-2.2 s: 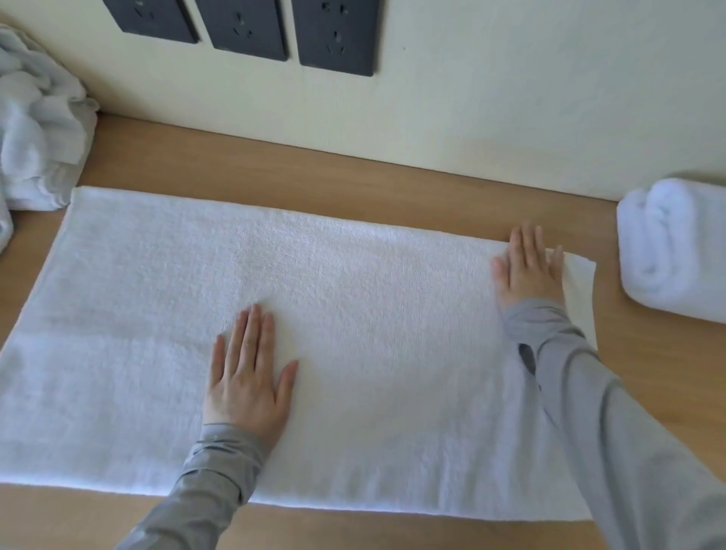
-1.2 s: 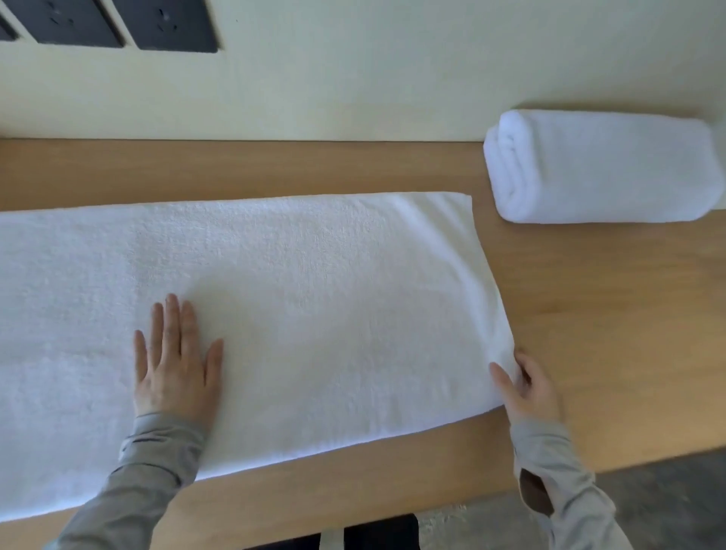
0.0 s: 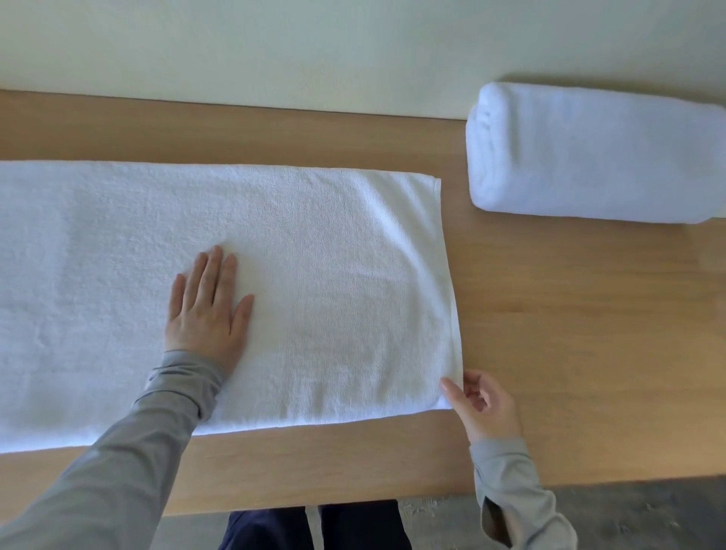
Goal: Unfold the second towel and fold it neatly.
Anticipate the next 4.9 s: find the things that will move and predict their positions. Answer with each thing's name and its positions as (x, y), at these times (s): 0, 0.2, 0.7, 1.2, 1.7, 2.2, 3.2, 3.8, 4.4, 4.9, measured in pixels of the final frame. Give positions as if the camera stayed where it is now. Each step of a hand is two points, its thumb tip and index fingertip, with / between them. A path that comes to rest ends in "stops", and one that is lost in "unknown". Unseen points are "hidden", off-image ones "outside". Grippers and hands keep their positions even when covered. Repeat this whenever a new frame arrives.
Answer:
white terry towel with embossed letters: (136, 289) (129, 289) (120, 295) (125, 290) (140, 284) (140, 284) (140, 284) (231, 303) (243, 292) (126, 311)
left hand: (246, 295)/(227, 256) (246, 295)/(226, 255) (248, 294)/(225, 254) (284, 302)/(247, 264) (284, 297)/(247, 267) (282, 295)/(246, 265) (277, 292)/(243, 271) (395, 378)/(370, 405) (421, 367)/(398, 364) (135, 408)/(130, 519)
right hand: (440, 381)/(447, 382) (445, 376)/(449, 393) (456, 386)/(460, 401) (454, 361)/(464, 369) (362, 226)/(357, 196) (305, 333)/(308, 291) (371, 235)/(362, 194) (395, 188)/(401, 172) (396, 124)/(396, 121) (274, 80)/(259, 60)

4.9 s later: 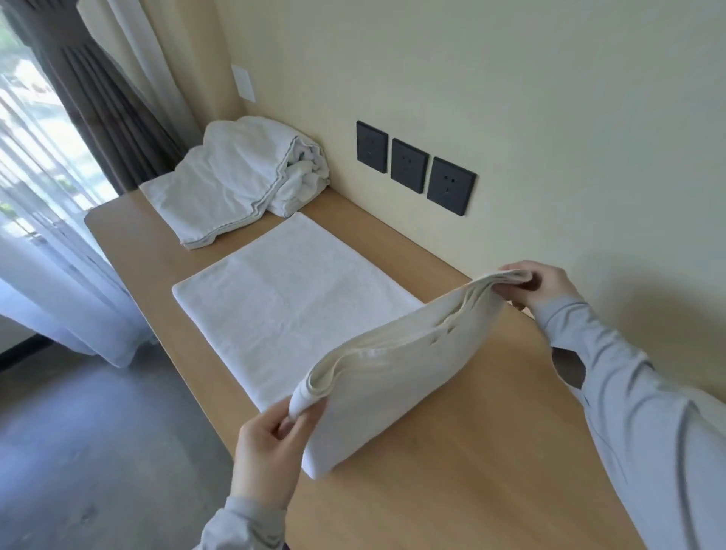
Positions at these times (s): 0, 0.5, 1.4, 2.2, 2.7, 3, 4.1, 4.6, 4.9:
white terry towel with embossed letters: (352, 357) (244, 265) (262, 276) (262, 278) (269, 288) (269, 288) (269, 288) (272, 298) (273, 298)
left hand: (318, 401)/(289, 449) (179, 281)/(178, 296) (216, 259)/(204, 273) (190, 247)/(188, 279) (224, 269)/(222, 263) (230, 280)/(226, 264) (289, 337)/(281, 329) (210, 305)/(207, 323) (207, 295)/(200, 308)
right hand: (497, 291)/(495, 277) (326, 177)/(330, 184) (264, 235)/(274, 229) (284, 220)/(292, 216) (252, 253)/(249, 237) (296, 225)/(302, 213) (346, 286)/(359, 269) (331, 239)/(353, 241) (325, 241)/(358, 236)

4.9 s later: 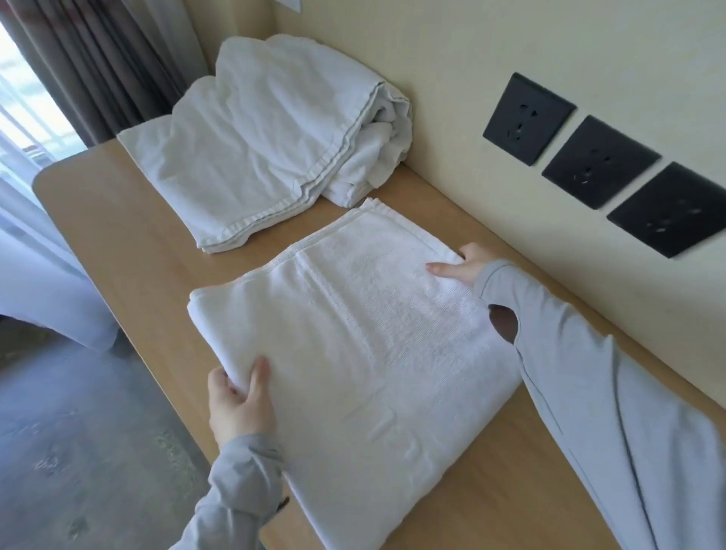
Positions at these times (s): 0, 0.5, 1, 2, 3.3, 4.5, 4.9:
white terry towel with embossed letters: (357, 357) (478, 452) (470, 449) (538, 433) (519, 379) stops
left hand: (260, 357)/(250, 379) (415, 317)/(395, 308) (437, 426)/(447, 375) (433, 347)/(439, 322) (554, 353)/(551, 306) (438, 359)/(398, 335) (464, 317)/(436, 351)
right hand: (422, 262)/(455, 249) (603, 496)/(615, 534) (505, 501)/(530, 462) outside (655, 356)/(680, 352) (612, 529)/outside (626, 438)/(582, 455)

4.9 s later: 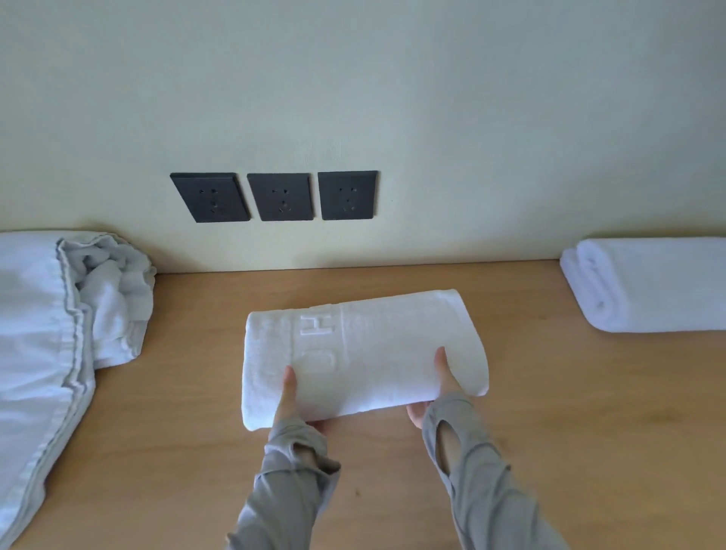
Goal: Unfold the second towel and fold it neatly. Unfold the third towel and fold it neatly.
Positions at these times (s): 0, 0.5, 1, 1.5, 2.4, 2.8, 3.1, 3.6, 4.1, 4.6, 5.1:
white terry towel with embossed letters: (363, 357) (485, 338) (658, 310) outside (724, 258) stops

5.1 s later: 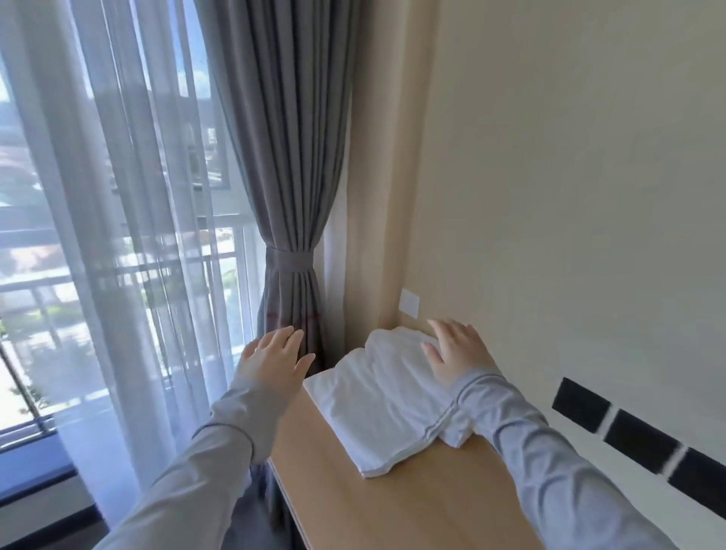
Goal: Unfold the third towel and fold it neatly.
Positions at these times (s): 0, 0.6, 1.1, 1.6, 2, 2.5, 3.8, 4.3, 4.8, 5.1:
white towel with puckered hem: (386, 397) (386, 397) (386, 397) (404, 409) (416, 369) (494, 377) outside outside outside outside
left hand: (311, 347)/(303, 322) (344, 316)/(341, 307) (377, 333)/(372, 335) (390, 331)/(380, 341) (391, 288)/(385, 301) (472, 259)/(456, 272) outside/(550, 540) outside (648, 496)/(603, 456) (581, 493)/(544, 467)
right hand: (424, 337)/(428, 314) (435, 347)/(445, 338) (451, 383)/(468, 385) (444, 368)/(452, 379) (466, 330)/(468, 326) (589, 349)/(593, 351) outside outside outside outside

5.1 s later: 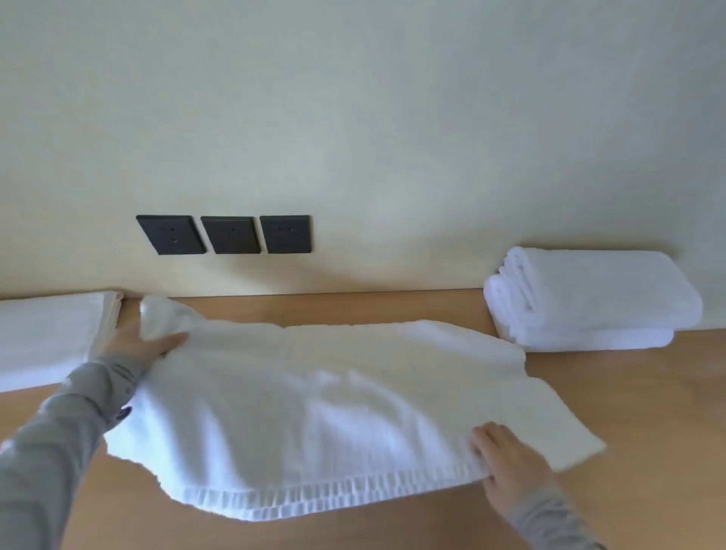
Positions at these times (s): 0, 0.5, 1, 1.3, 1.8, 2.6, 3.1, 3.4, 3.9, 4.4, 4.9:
white towel with puckered hem: (335, 408) (370, 421) (309, 425) (301, 422) (284, 427) (269, 442) (284, 424) (276, 425) (276, 423) (272, 405) (238, 447)
left hand: (193, 331)/(164, 329) (155, 427)/(130, 423) (108, 491)/(111, 483) (111, 509)/(107, 491) (91, 530)/(94, 510) (114, 524)/(109, 513) (116, 513)/(95, 519) (127, 496)/(108, 504) (123, 474)/(114, 489) (113, 520)/(92, 523) (82, 547)/(72, 548)
right hand: (488, 478)/(471, 442) (249, 459)/(250, 432) outside/(126, 501) (123, 517)/(118, 517) (100, 513)/(82, 501) (168, 324)/(175, 342) (118, 504)/(124, 497) (106, 480)/(123, 475) (113, 490)/(129, 464) (179, 402)/(139, 395) (155, 364)/(144, 376)

